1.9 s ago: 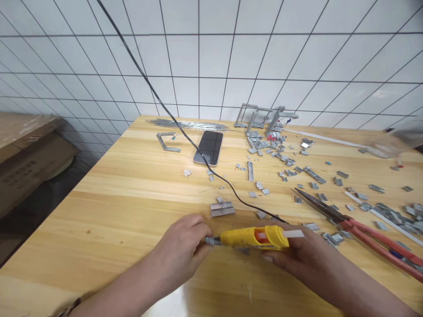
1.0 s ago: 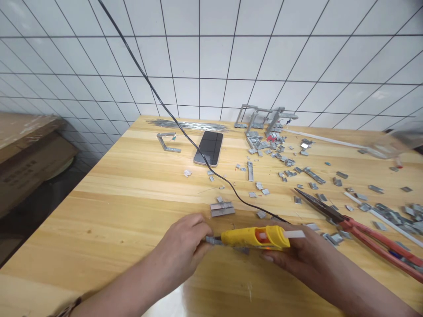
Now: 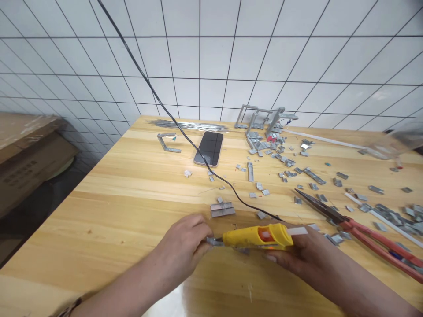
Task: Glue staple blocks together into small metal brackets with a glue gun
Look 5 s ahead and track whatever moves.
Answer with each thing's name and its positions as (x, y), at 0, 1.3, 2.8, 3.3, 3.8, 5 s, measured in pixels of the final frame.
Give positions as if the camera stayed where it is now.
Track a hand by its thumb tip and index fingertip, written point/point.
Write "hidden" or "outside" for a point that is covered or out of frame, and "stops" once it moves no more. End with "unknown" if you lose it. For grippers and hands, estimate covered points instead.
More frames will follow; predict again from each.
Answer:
yellow glue gun: (262, 237) (261, 238) (285, 171) (268, 168) (272, 174) (272, 174)
right hand: (264, 249)/(258, 252) (263, 251)/(260, 255) (277, 173)/(277, 182) (269, 172)/(273, 182) (234, 238)/(228, 245) (223, 238)/(221, 245)

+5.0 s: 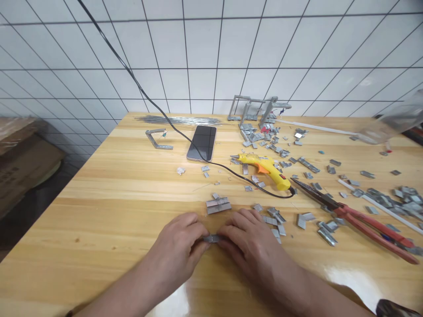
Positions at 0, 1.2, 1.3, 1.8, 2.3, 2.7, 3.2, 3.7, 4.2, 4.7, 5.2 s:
glued silver staple strip: (212, 239) (212, 239) (213, 239) (212, 239) (213, 239) (213, 239) (214, 241) (213, 243) (203, 226) (206, 234) (207, 236)
small gray staple block: hidden hidden hidden hidden (237, 245) (237, 245) (235, 247) (234, 243) (229, 239) (230, 238) (228, 236)
left hand: (205, 237)/(207, 247) (205, 242)/(208, 246) (205, 239)/(208, 247) (205, 238)/(208, 248) (206, 243)/(213, 242) (209, 238)/(212, 245) (210, 240)/(212, 247) (208, 241)/(209, 249) (202, 227)/(207, 229) (200, 237)/(209, 230) (202, 235)/(208, 241)
right hand: (220, 235)/(218, 242) (220, 237)/(219, 241) (220, 237)/(218, 241) (220, 236)/(217, 242) (235, 232)/(232, 234) (237, 245)/(242, 247) (237, 244)/(243, 249) (233, 240)/(238, 246) (230, 235)/(232, 242) (229, 236)/(231, 243) (228, 234)/(228, 238)

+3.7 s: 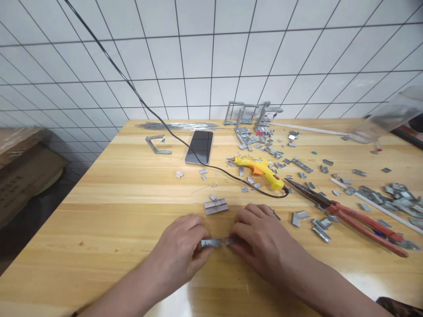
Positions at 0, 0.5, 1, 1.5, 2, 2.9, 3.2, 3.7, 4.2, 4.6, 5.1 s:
glued silver staple strip: (211, 243) (201, 226) (204, 234) (206, 236) stops
small gray staple block: (230, 241) (226, 238) (226, 237) (225, 235) (222, 235) stops
left hand: (207, 241)/(207, 248) (200, 228)/(205, 229) (199, 237)/(207, 231) (201, 235)/(207, 241) (200, 237)/(205, 243) (211, 234)/(216, 238) (211, 233)/(217, 238) (211, 233)/(215, 239) (209, 234)/(214, 239) stops
right hand: (231, 240)/(235, 245) (228, 235)/(229, 241) (227, 236)/(228, 242) (225, 234)/(226, 238) (222, 234)/(223, 237) (221, 232)/(222, 237) (220, 232)/(221, 236) (220, 232)/(221, 237) (248, 206)/(241, 202) (266, 183)/(258, 180) (260, 178)/(264, 162)

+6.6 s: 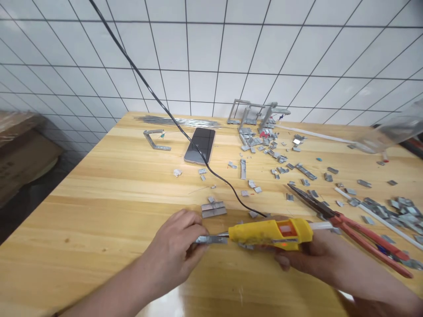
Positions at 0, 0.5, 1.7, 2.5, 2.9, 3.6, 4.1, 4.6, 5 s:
yellow glue gun: (276, 233) (263, 240) (259, 244) stops
right hand: (273, 254)/(270, 258) (265, 254)/(242, 235) (261, 253)/(238, 234) (263, 255)/(240, 235) (265, 255)/(239, 236) (264, 255)/(240, 234) (266, 258)/(243, 241) (268, 259)/(246, 245) (266, 255)/(247, 245)

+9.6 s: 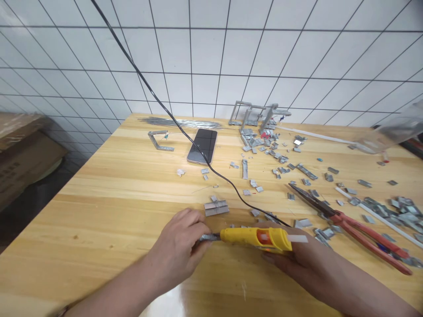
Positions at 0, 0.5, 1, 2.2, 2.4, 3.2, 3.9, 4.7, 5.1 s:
yellow glue gun: (260, 239) (267, 234) hidden (268, 174) stops
right hand: (269, 253)/(248, 242) (271, 247)/(264, 249) unknown

